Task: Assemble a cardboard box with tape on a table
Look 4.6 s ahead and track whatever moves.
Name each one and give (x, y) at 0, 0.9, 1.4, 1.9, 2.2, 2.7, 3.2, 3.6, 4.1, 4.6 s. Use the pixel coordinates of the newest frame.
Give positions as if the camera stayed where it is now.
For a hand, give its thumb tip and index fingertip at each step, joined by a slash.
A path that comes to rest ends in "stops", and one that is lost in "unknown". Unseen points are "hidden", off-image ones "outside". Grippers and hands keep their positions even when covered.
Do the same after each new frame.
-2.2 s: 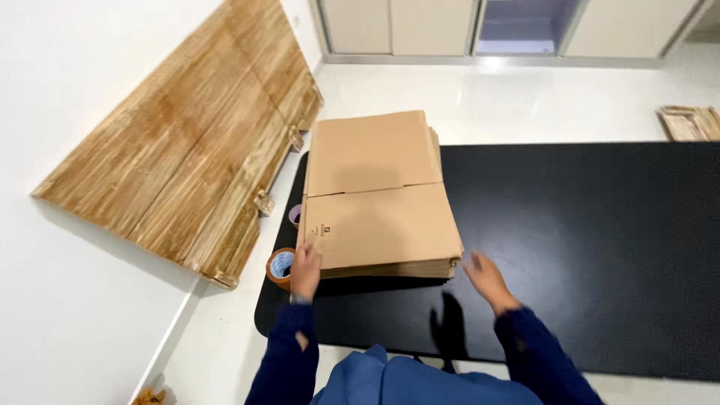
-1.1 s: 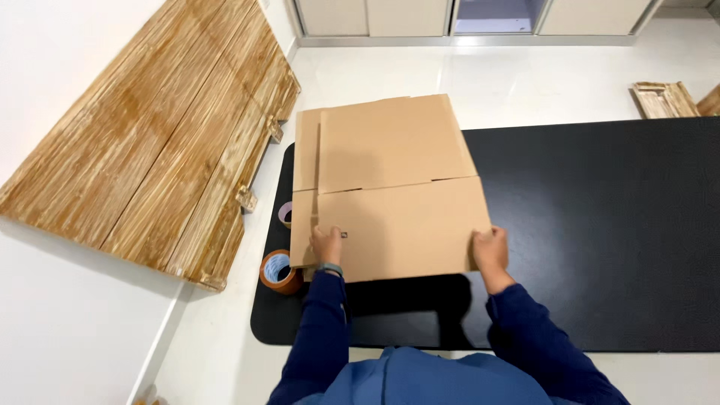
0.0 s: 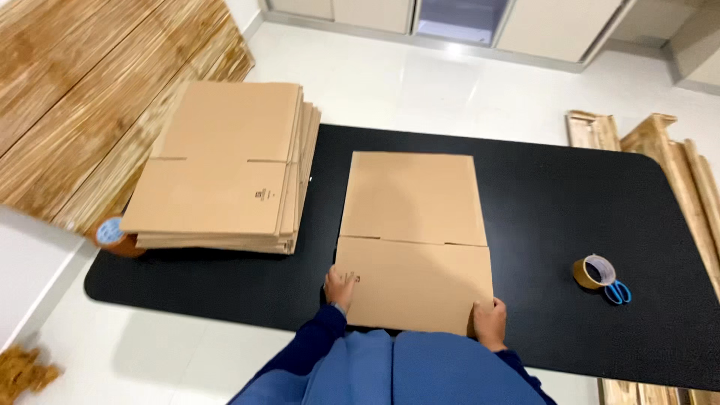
brown cardboard box: (414, 241) (418, 217) (416, 179) (432, 179) (448, 179) (438, 177) (443, 205) (434, 207) (451, 209) (450, 202)
left hand: (353, 275)/(335, 265) (345, 219)/(341, 213) (373, 191)/(371, 179) (434, 211)/(441, 206) (439, 219)/(442, 216) (388, 205)/(389, 190) (380, 232)/(365, 219) (345, 215)/(342, 215) (347, 214)/(348, 204) (407, 236)/(412, 207)
right hand: (477, 300)/(490, 298) (457, 301)/(464, 302) (461, 266)/(481, 270) (494, 257)/(522, 240) (471, 241)/(488, 205) (424, 233)/(425, 215) (414, 244)/(406, 228) (542, 240)/(544, 222) (537, 235)/(559, 217) (456, 236)/(469, 207)

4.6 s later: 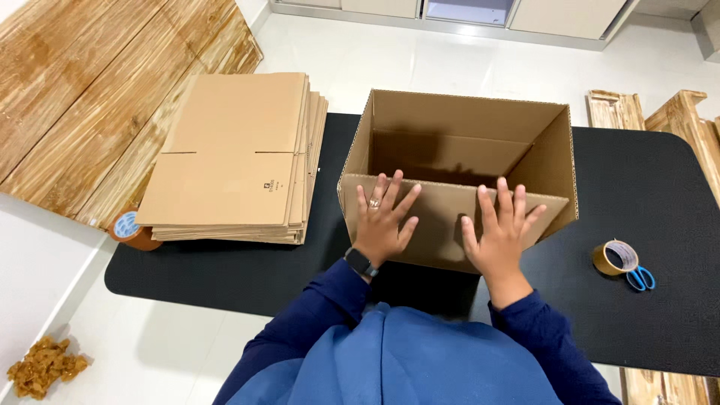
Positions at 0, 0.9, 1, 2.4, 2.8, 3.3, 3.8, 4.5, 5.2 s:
brown cardboard box: (459, 180) (447, 189) (446, 190) (425, 176) (423, 172) (425, 176) (432, 178) (430, 179) (440, 177)
left hand: (416, 217)/(420, 187) (416, 246)/(411, 206) (415, 246)/(411, 206) (428, 268)/(423, 268) (451, 273)/(441, 262) (444, 197)/(449, 178) (443, 214)/(444, 195) (435, 249)/(423, 215) (436, 242)/(439, 205)
right hand: (467, 216)/(480, 185) (520, 235)/(530, 216) (567, 226)/(581, 201) (540, 211)/(522, 189) (557, 171)/(529, 161) (544, 183)/(531, 171) (554, 185)/(539, 179) (499, 185)/(521, 159) (457, 250)/(454, 231)

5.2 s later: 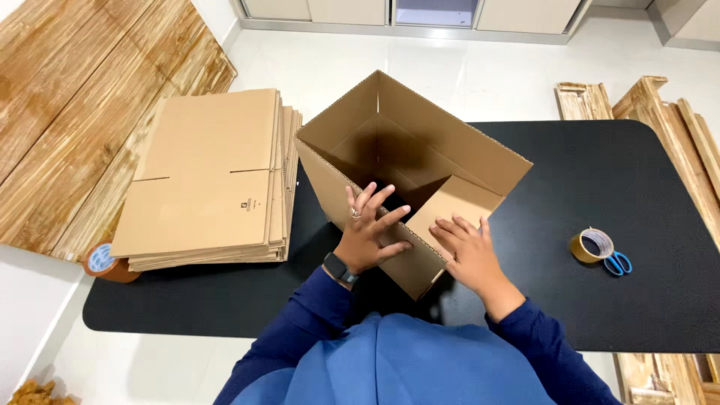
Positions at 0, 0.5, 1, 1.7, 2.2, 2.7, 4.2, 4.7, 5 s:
brown cardboard box: (411, 180) (429, 196) (436, 198) (434, 195) (429, 197) (425, 196) (485, 202) (503, 201) (505, 197)
tan packing tape roll: (592, 245) (592, 245) (592, 245) (592, 245) (592, 245) (592, 245) (592, 245) (584, 245) (570, 247)
left hand: (411, 245)/(409, 209) (324, 203)/(338, 172) (325, 224)/(352, 184) (352, 217)/(310, 189) (386, 231)/(386, 212) (399, 243)/(387, 218) (505, 242)/(479, 192) (510, 243)/(486, 189) (509, 242)/(487, 188)
right hand: (435, 250)/(431, 232) (526, 227)/(514, 216) (530, 270)/(509, 269) (513, 230)/(529, 224) (499, 226)/(531, 198) (442, 147)/(450, 110) (487, 232)/(491, 203) (575, 258)/(578, 248) (568, 262)/(568, 256)

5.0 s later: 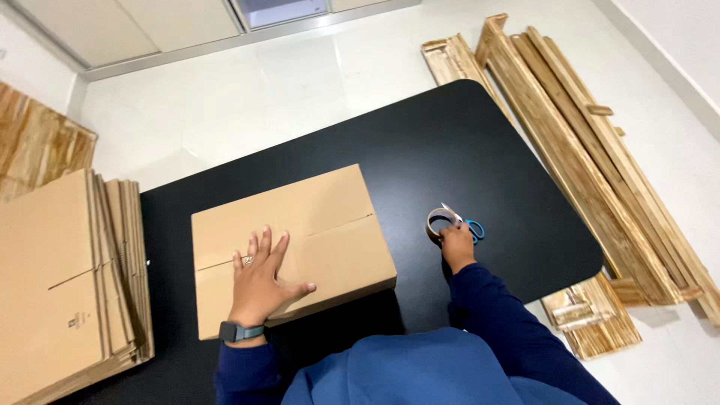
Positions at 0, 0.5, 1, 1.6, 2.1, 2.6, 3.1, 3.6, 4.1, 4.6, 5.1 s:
tan packing tape roll: (441, 224) (306, 207) (252, 246) (227, 240) (225, 240) (226, 243) (227, 250) (238, 252) (228, 256) (229, 260) (239, 257)
left hand: (317, 288)/(288, 234) (312, 286)/(274, 230) (260, 264)/(254, 244) (227, 253)/(231, 240) (234, 257)/(230, 250) (242, 256)/(235, 247) (243, 263)/(234, 252) (261, 271)/(250, 264) (247, 270)/(240, 260) (249, 276)/(240, 260) (264, 278)/(253, 265)
right hand: (442, 241)/(441, 234) (330, 224)/(327, 219) (265, 273)/(266, 219) (241, 269)/(242, 214) (247, 259)/(248, 205) (250, 272)/(249, 230) (263, 264)/(246, 248) (253, 279)/(247, 230) (253, 281)/(245, 250) (254, 285)/(240, 252) (252, 282)/(248, 231)

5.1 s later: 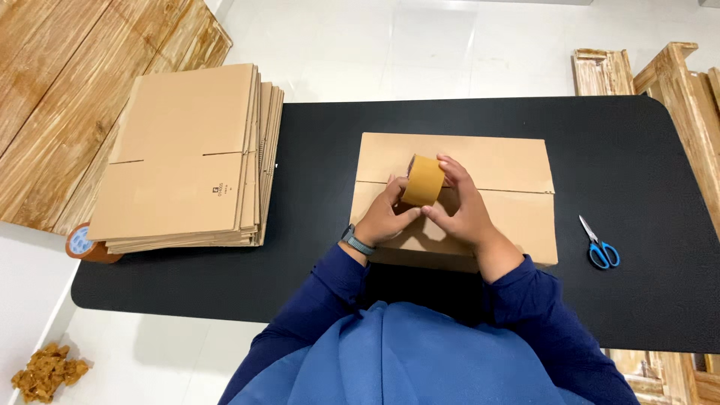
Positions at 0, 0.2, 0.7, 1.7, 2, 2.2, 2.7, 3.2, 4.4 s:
tan packing tape roll: (423, 181) (418, 182) (417, 182) (435, 191) (437, 190) (428, 189) (426, 209) (422, 202) (426, 201)
left hand: (422, 211)/(417, 195) (419, 201)/(415, 190) (416, 200)/(412, 186) (431, 214)/(421, 206) (432, 215)/(423, 205) (421, 205)/(417, 199) (418, 204)/(412, 206) (402, 181)/(413, 186) (401, 190)/(406, 186)
right hand: (422, 209)/(439, 160) (419, 214)/(428, 179) (427, 207)/(423, 197) (451, 191)/(446, 198) (433, 202)/(434, 193) (430, 210)/(456, 191) (429, 209)/(427, 202) (444, 194)/(429, 188) (423, 214)/(416, 181)

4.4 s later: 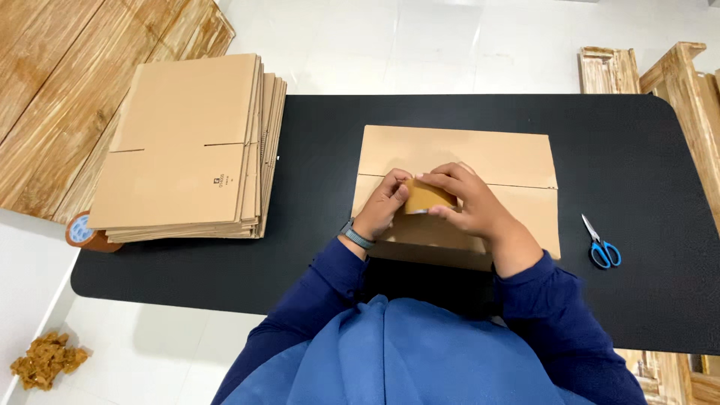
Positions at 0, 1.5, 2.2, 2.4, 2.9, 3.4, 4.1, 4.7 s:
left hand: (403, 185)/(409, 181) (409, 180)/(420, 184) (416, 185)/(425, 184) (417, 184)/(425, 185) (416, 183)/(425, 183) stops
right hand: (425, 210)/(418, 177) (429, 212)/(440, 192) (446, 193)/(441, 188) (449, 191)/(439, 188) (452, 183)/(444, 185) (470, 158)/(462, 161) (442, 190)/(436, 185) (451, 179)/(444, 181)

